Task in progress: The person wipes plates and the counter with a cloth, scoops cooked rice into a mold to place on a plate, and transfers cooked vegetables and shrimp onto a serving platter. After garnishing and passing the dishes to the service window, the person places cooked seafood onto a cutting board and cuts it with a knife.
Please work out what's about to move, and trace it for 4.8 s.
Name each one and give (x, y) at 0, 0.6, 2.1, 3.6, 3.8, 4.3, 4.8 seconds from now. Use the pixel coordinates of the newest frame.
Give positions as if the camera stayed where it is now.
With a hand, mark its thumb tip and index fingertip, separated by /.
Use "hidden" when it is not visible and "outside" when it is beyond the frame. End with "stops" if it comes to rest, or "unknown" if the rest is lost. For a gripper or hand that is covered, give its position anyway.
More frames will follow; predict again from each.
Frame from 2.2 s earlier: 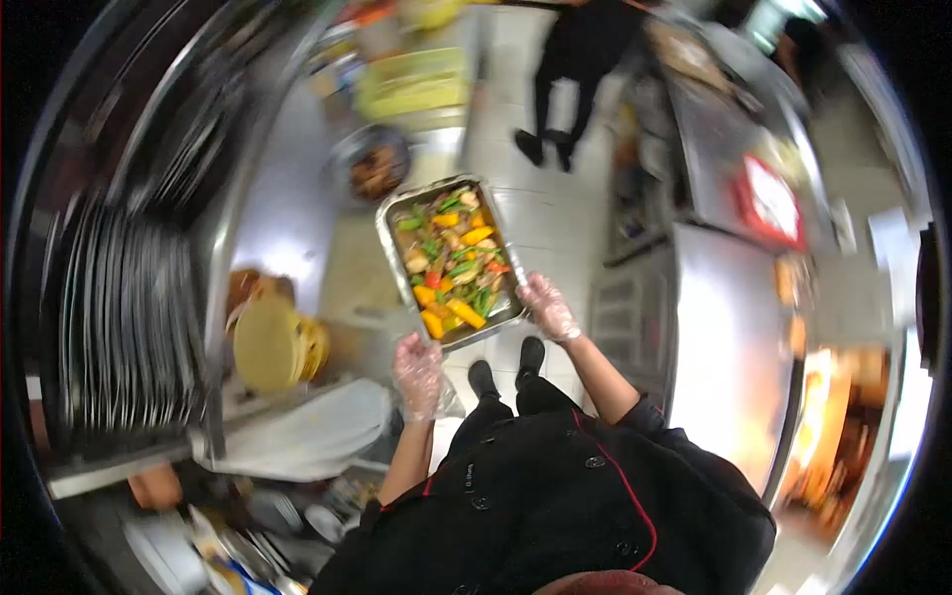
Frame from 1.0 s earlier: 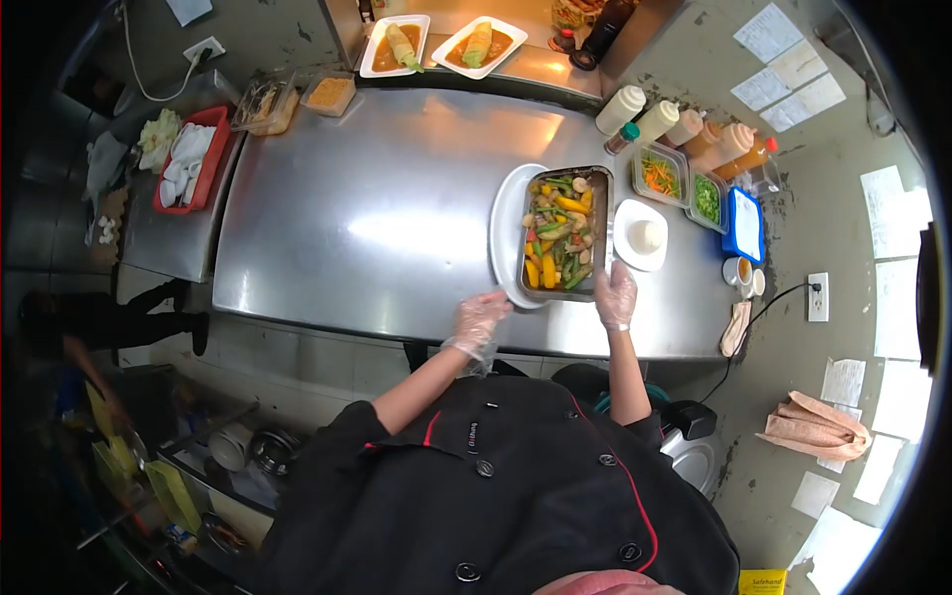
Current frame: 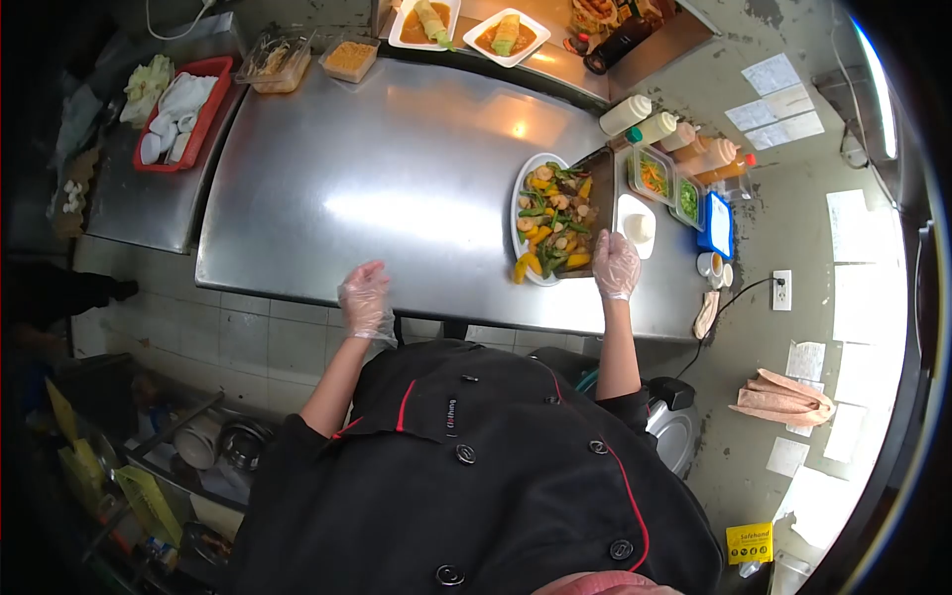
rectangular metal pan: (592, 211) (586, 216) (628, 240) (196, 248) (211, 246) (238, 242) (173, 251)
yellow vegetable piece: (519, 271) (511, 271) (511, 271) (511, 271) (510, 271) (383, 231) (340, 210)
left hand: (384, 274)/(382, 265) (460, 284)/(460, 276) (448, 296)/(447, 287) (176, 317)/(172, 311) (186, 314)/(182, 311) (215, 304)/(209, 311) (159, 314)/(156, 320)
right hand: (604, 233)/(607, 249) (592, 240)/(595, 258) (645, 278)/(634, 284) (495, 274)/(519, 279) (502, 270)/(516, 275) (422, 251)/(442, 249) (338, 214)/(341, 205)

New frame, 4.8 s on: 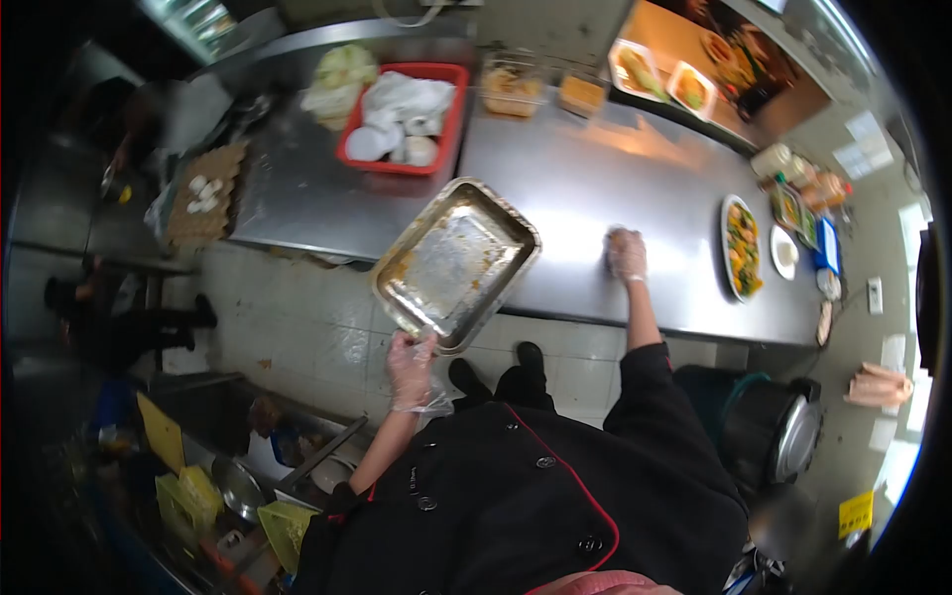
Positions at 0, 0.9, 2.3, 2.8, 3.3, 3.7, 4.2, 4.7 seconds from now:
rectangular metal pan: (457, 263) (205, 72) hidden hidden hidden hidden hidden hidden
yellow vegetable piece: (613, 238) (173, 104) hidden hidden hidden hidden hidden hidden
small folded beige cloth: (824, 321) (824, 321) (824, 321) (824, 321) (837, 311) (796, 319) (776, 201) (774, 255)
left hand: (433, 335)/(421, 342) (199, 116)/(196, 114) (612, 295)/(621, 272) (762, 332)/(762, 326) (692, 345)/(680, 344) (707, 358)/(695, 359) (686, 384)/(672, 384) (686, 384)/(671, 381)
right hand: (611, 241)/(612, 233) (409, 84)/(417, 74) (609, 434)/(612, 438) (762, 387)/(758, 394) (832, 315)/(834, 311) (788, 325)/(791, 312) (767, 212)/(765, 202) (760, 272)/(758, 254)

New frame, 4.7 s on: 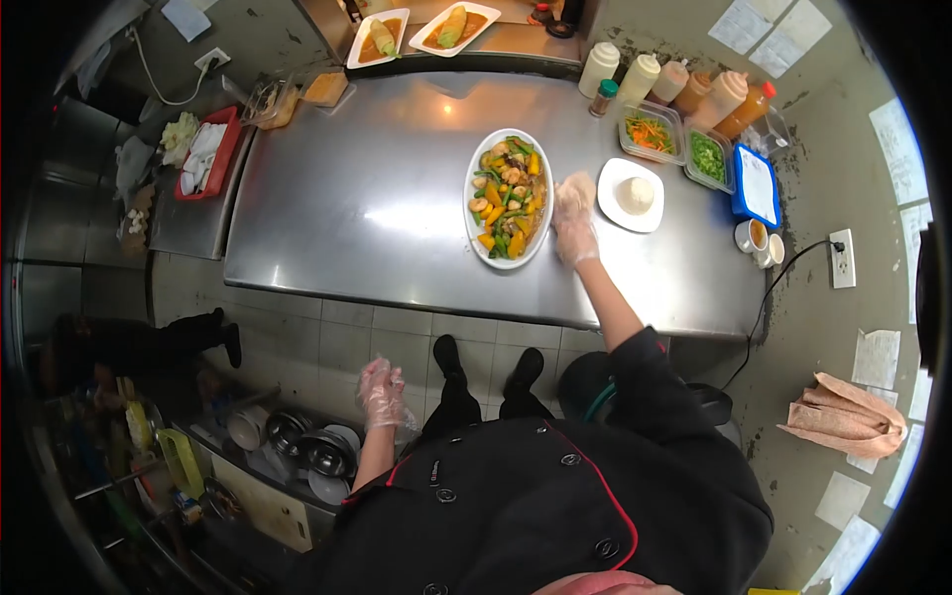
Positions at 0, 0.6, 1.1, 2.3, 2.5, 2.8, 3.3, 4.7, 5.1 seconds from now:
small folded beige cloth: (574, 196) (471, 285) (437, 228) (260, 296) (354, 221) (267, 246) (579, 299) (724, 304) (724, 304)
large peach towel: (843, 416) (843, 416) (843, 416) (843, 416) (843, 416) (843, 416) (843, 416) (834, 485) (641, 410)
left hand: (384, 368)/(376, 362) (355, 372)/(351, 368) (333, 375)/(330, 371) (261, 411)/(259, 408) (264, 420)/(262, 418) (260, 379)/(259, 377) (348, 322)/(350, 322) (696, 416)/(699, 397) (608, 420)/(622, 388)
right hand: (562, 226)/(557, 201) (474, 309)/(477, 278) (431, 252)/(438, 221) (270, 275)/(269, 266) (341, 241)/(340, 222) (278, 272)/(271, 262) (571, 329)/(577, 314) (859, 482)/(863, 468) (685, 419)/(683, 404)

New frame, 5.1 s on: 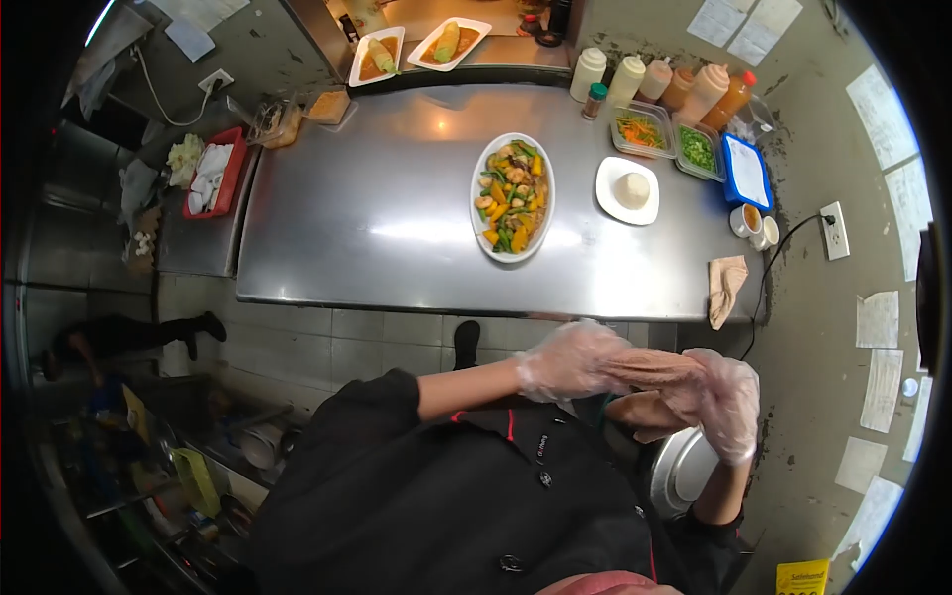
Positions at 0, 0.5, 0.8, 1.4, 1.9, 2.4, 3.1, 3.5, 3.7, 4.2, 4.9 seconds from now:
large peach towel: (654, 384) (555, 336) (535, 339) (536, 341) (443, 280) (458, 288) (468, 334) (506, 325) (572, 354) (741, 398) (838, 370)
left hand: (624, 390)/(635, 358) (446, 322)/(451, 311) (485, 327)/(491, 304) (458, 300)/(463, 295) (441, 237)/(437, 228) (476, 246)/(475, 242) (464, 296)/(475, 296) (477, 315)/(482, 311) (541, 352)/(553, 340) (797, 357)/(811, 350) (753, 369)/(767, 352)
right hand: (697, 378)/(693, 365) (562, 318)/(557, 321) (544, 290)/(536, 292) (546, 319)/(558, 301) (516, 287)/(525, 274) (523, 258)/(531, 246) (499, 282)/(493, 274) (539, 340)/(538, 327) (597, 374)/(602, 351) (811, 431)/(825, 417) (891, 375)/(901, 377)

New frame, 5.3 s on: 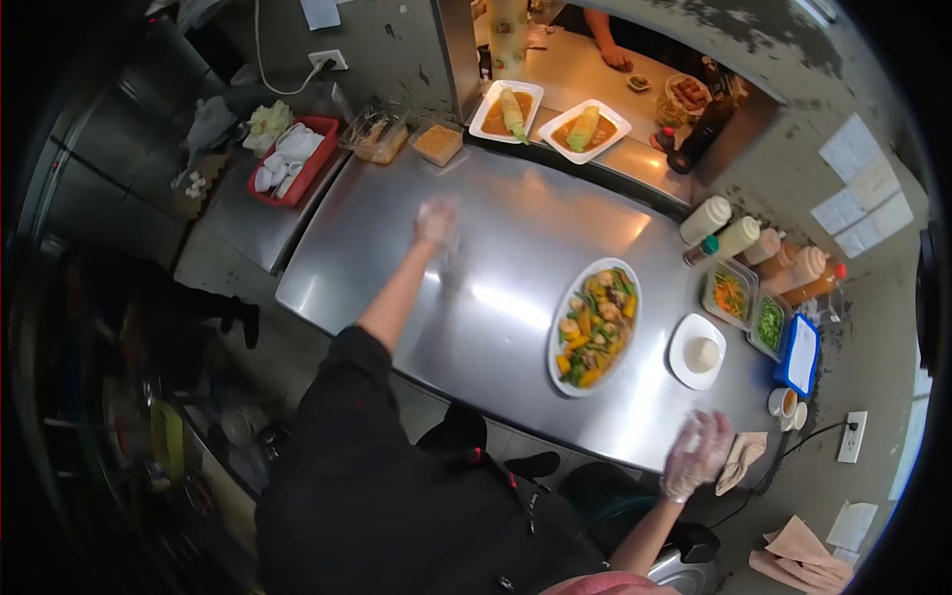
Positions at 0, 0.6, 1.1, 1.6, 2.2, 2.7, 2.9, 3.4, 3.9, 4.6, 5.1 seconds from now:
clear tub of golden garnish: (437, 143) (449, 157) (546, 254) (555, 285) (528, 284) (512, 273) (471, 227) (429, 142) stops
small white spoon: hidden hidden hidden (623, 283) (607, 344) (636, 288) hidden hidden hidden hidden hidden
left hand: (455, 212)/(449, 209) (440, 165)/(440, 165) (530, 263)/(519, 275) (542, 287)/(523, 297) (514, 285)/(501, 298) (495, 269)/(492, 280) (456, 224)/(457, 229) (427, 158)/(424, 159) (511, 280)/(508, 272) (452, 288)/(452, 291) (431, 262)/(437, 269)
right hand: (698, 427)/(708, 415) (531, 248)/(527, 231) (537, 279)/(541, 263) (626, 289)/(629, 283) (612, 357)/(614, 349) (641, 294)/(643, 279) (604, 313)/(611, 295) (562, 524)/(574, 515) (675, 393)/(672, 382) (585, 143)/(570, 162) (584, 113)/(584, 135)

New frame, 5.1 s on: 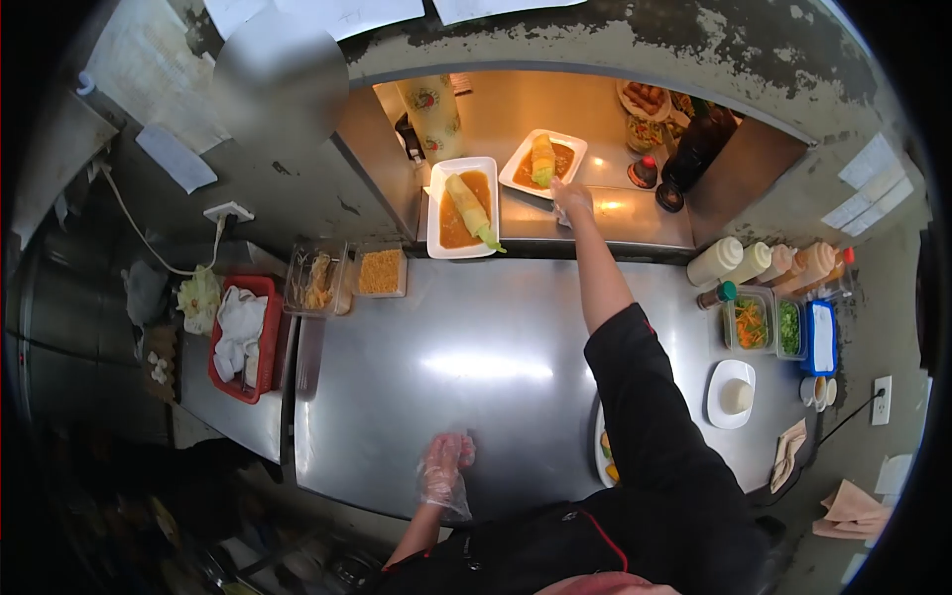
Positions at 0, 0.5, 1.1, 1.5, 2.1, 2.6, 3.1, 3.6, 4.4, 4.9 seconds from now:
white oval platter: (610, 443) (610, 443) (610, 443) (610, 443) (610, 443) (610, 443) (610, 443) (610, 443) (631, 411) (634, 250)
shrimp and vegetable stir-fry: (608, 454) (608, 454) (608, 454) (608, 454) (608, 454) (608, 454) (608, 454) (608, 454) (634, 414) (638, 250)
white dish with sauced roll: (543, 162) (510, 111) stops
white plate with rice mound: (730, 394) (730, 394) (730, 393) (716, 379) (687, 302) (596, 156) (590, 140) stops
left hand: (451, 439)/(458, 437) (463, 439)/(465, 439) (555, 470)/(547, 463) (539, 474)/(535, 468) (499, 446)/(498, 445) (444, 460)/(447, 462) (461, 443)/(463, 445) (590, 474)/(588, 446) (586, 388)/(609, 378) (594, 205)/(599, 207)
right hand: (552, 176)/(557, 202) (604, 205)/(595, 232) (741, 413)/(739, 419) (732, 400)/(739, 392) (718, 323)/(714, 310) (609, 176)/(613, 176) (648, 193)/(641, 183) (678, 480)/(680, 462) (681, 401)/(664, 398) (687, 238)/(665, 245)

